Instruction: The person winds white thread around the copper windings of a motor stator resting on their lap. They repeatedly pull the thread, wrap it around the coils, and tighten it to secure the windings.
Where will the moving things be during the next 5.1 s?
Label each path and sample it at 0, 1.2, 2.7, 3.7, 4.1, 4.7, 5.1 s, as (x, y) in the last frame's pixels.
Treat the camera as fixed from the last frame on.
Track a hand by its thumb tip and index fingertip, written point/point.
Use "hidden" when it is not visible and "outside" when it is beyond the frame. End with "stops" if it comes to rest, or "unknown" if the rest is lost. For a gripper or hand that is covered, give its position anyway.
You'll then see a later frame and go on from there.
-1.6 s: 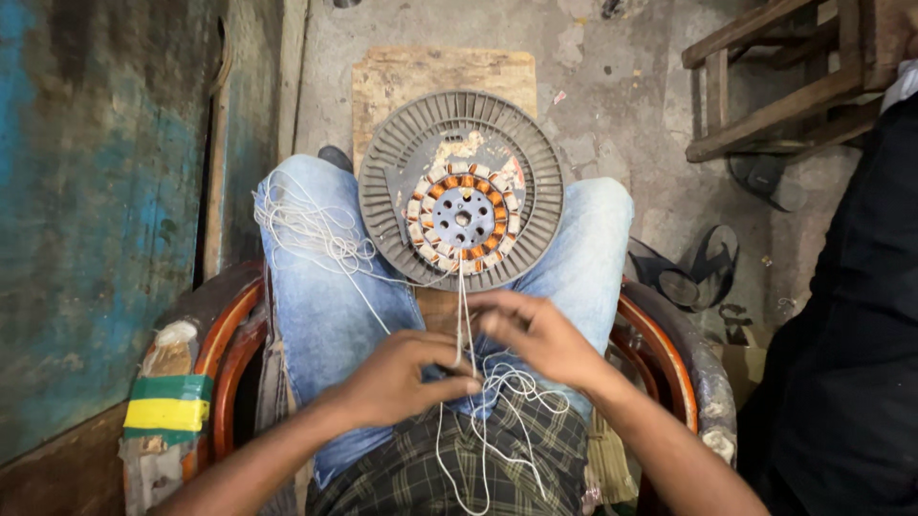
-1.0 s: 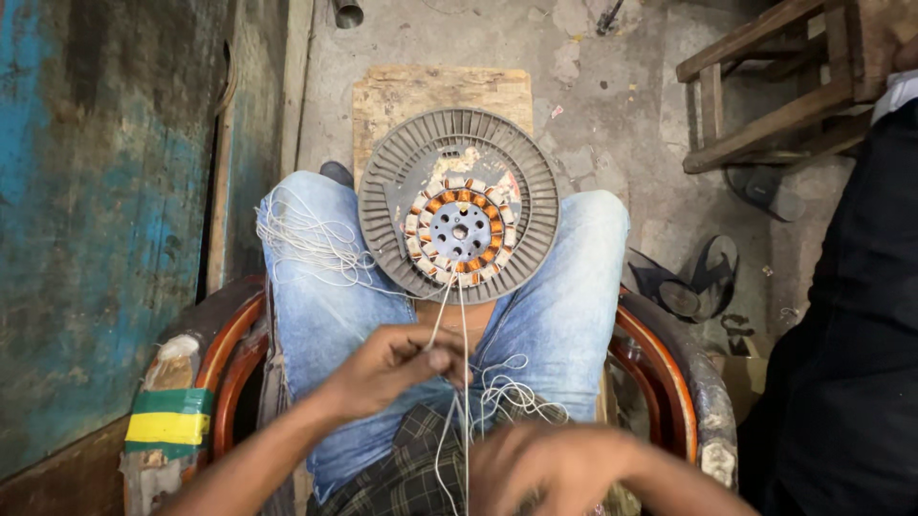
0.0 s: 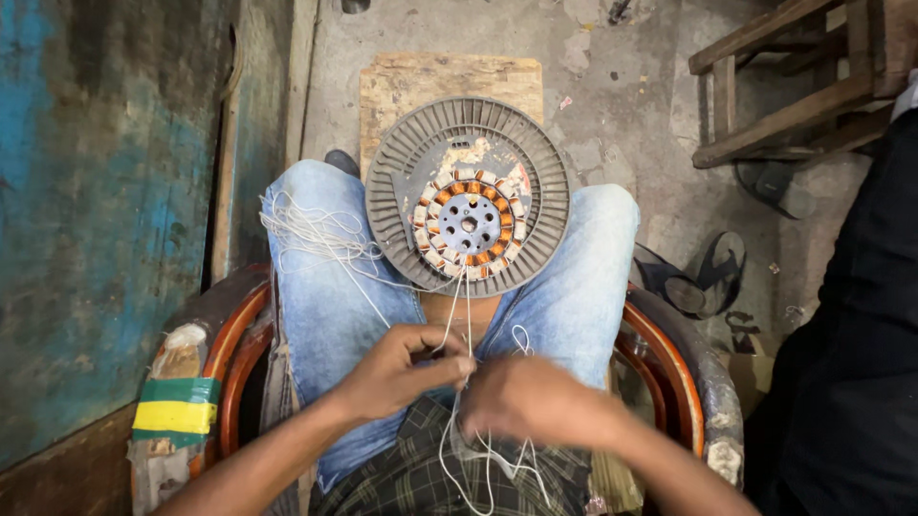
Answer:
white thread: (468, 347) (462, 356) (461, 356) (474, 354) (474, 362) (469, 355) (474, 372)
left hand: (468, 374)/(474, 376) (471, 438)/(473, 433) (476, 452)/(475, 444) (466, 389)/(475, 381) (471, 430)/(466, 433) (460, 431)/(483, 404) (472, 436)/(472, 441)
right hand: (478, 435)/(482, 428) (483, 314)/(488, 306) (476, 344)/(460, 339) (492, 455)/(487, 452) (487, 356)/(480, 351) (488, 474)/(479, 467) (488, 347)/(477, 346)

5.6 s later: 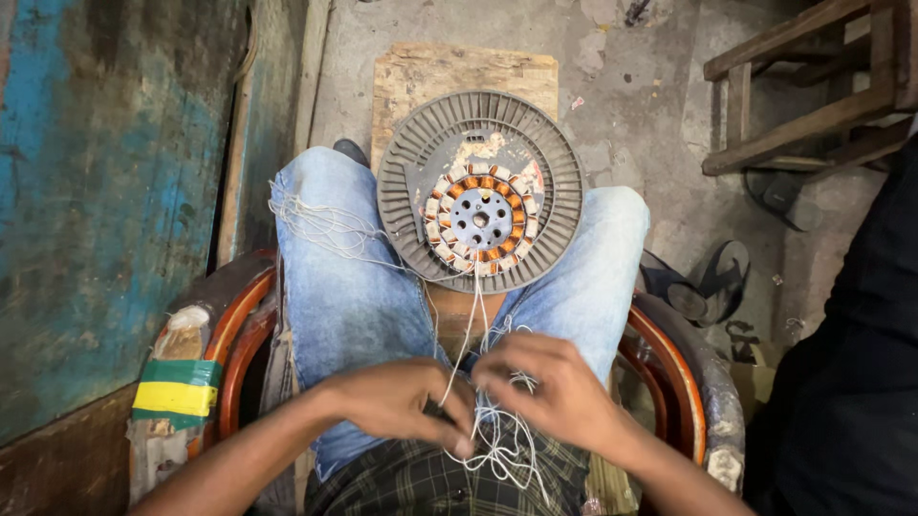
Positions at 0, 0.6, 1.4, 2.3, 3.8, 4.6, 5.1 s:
white thread: (462, 358) (470, 355) (474, 369) (464, 372) (482, 384) (473, 343) (484, 362)
left hand: (465, 459)/(462, 455) (458, 475)/(510, 392) (481, 447)/(473, 454) (469, 455)/(470, 453) (468, 373)/(463, 388) (468, 348)/(474, 356) (479, 375)/(485, 387)
right hand: (485, 380)/(483, 370) (484, 483)/(475, 472) (485, 338)/(475, 324) (480, 344)/(470, 332) (476, 359)/(463, 324) (473, 426)/(474, 421) (490, 391)/(482, 390)

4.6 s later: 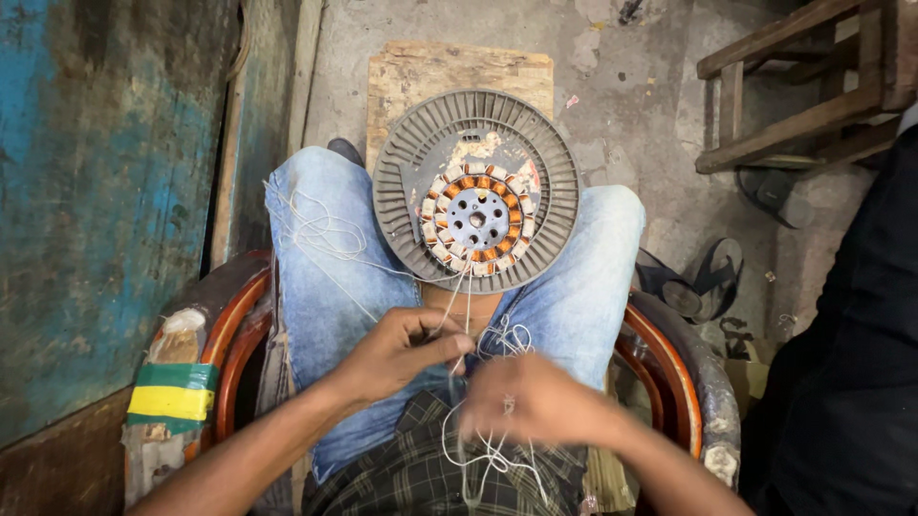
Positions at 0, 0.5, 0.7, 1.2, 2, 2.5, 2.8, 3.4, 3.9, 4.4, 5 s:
white thread: (470, 344) (482, 363) (495, 373) (497, 403) (501, 399) (497, 405) (502, 401) (500, 411) (499, 406) (503, 383) (506, 381)
left hand: (466, 349)/(472, 357) (477, 376)/(483, 388) (470, 368)/(477, 378) (477, 395)/(480, 400) (478, 432)/(480, 427) (470, 371)/(470, 388) (480, 435)/(480, 431) (472, 417)/(472, 420) (476, 389)/(476, 375) (443, 310)/(448, 292) (462, 322)/(473, 312)
right hand: (471, 427)/(472, 422) (487, 392)/(480, 391) (476, 479)/(477, 472) (484, 363)/(475, 358) (482, 348)/(471, 344) (487, 392)/(484, 391) (483, 362)/(474, 357) (486, 389)/(479, 389) (493, 372)/(482, 361) outside/(511, 507) (480, 312)/(475, 288)

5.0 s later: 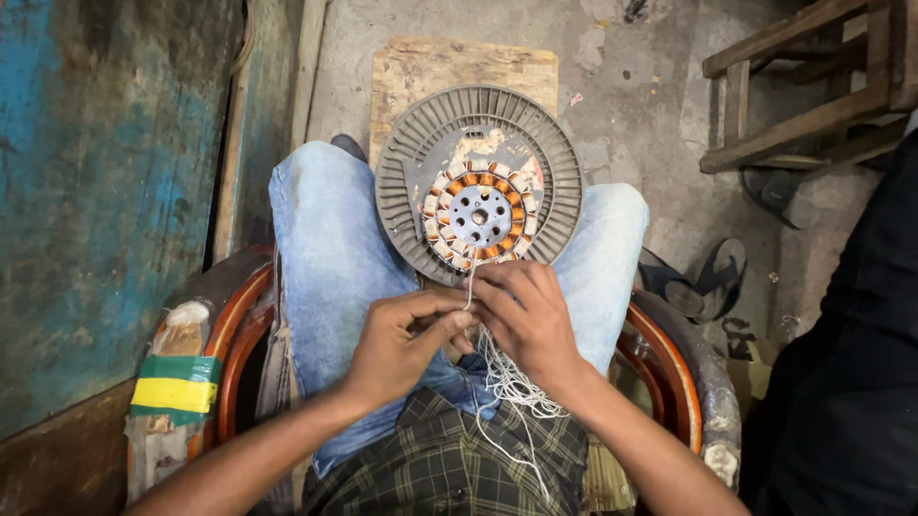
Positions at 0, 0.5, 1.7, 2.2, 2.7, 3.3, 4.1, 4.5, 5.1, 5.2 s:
white thread: (505, 378) (502, 353) (500, 384) (521, 380) (508, 369) (506, 360) (512, 365) (512, 378) (499, 344) (505, 362)
left hand: (461, 319)/(472, 309) (441, 302)/(453, 292) (446, 294)/(448, 275) (464, 262)/(467, 248) (442, 226)/(444, 201) (452, 279)/(469, 242) (448, 276)/(472, 240) stops
right hand: (479, 309)/(474, 286) (474, 450)/(468, 443) (496, 377)/(500, 367) (478, 283)/(484, 263) (473, 247)/(478, 238) (477, 228)/(483, 218) (484, 233)/(494, 226) (471, 310)/(491, 307) (471, 502)/(483, 464) (430, 508)/(441, 481)

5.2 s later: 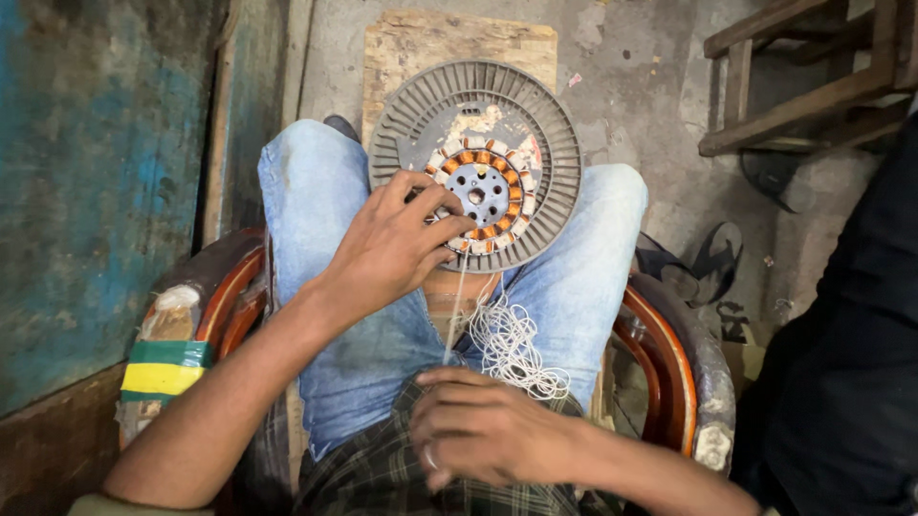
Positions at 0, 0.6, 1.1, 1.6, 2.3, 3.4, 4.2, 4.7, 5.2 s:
left hand: (445, 256)/(470, 225) (447, 255)/(474, 225) (448, 254)/(468, 233) (461, 329)/(481, 312) (424, 342)/(425, 302) (169, 157)/(204, 164) (338, 244)/(293, 187) (221, 178)/(231, 174) (388, 306)/(399, 310)
right hand: (428, 492)/(440, 465) (434, 455)/(440, 466) (446, 445)/(448, 463) (576, 314)/(566, 334) (483, 405)/(481, 395) (554, 290)/(550, 276) (530, 326)/(523, 319) (587, 281)/(576, 280) (515, 342)/(507, 338)

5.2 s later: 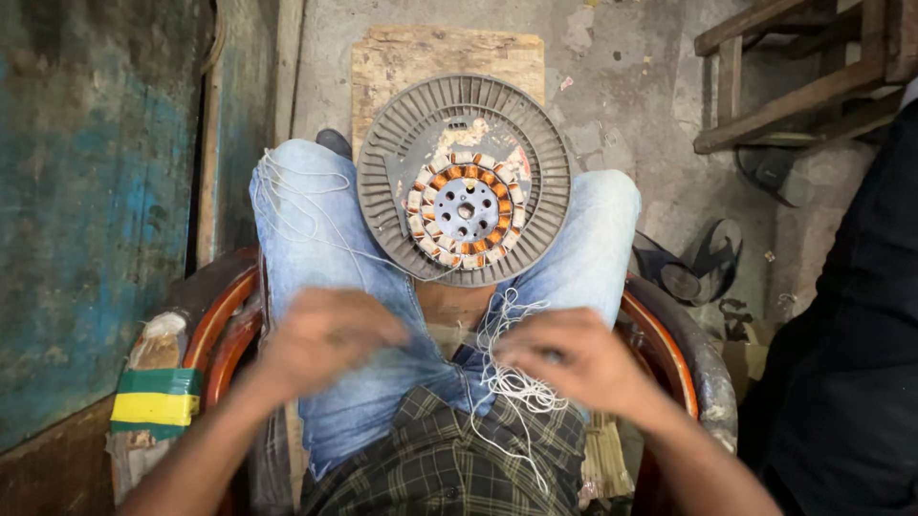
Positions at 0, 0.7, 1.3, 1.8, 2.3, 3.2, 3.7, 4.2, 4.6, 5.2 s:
white thread: (505, 370) (506, 365) (473, 347) (493, 332) (496, 324) (489, 303) (464, 353) (457, 386) (450, 293) (451, 284)
left hand: (380, 328)/(392, 331) (316, 258)/(339, 265) (395, 329)/(412, 327) (448, 395)/(463, 335) (408, 334)/(369, 271) (322, 266)/(335, 274) (415, 348)/(433, 352) (439, 385)/(454, 359) (308, 262)/(285, 224) (322, 264)/(303, 234)
right hand: (509, 359)/(501, 356) (508, 342)/(501, 337) (487, 371)/(483, 362) (477, 389)/(469, 380) (487, 374)/(482, 365) (532, 325)/(526, 315) (496, 369)/(487, 354) (480, 394)/(475, 377) (512, 344)/(508, 331) (514, 331)/(510, 320)

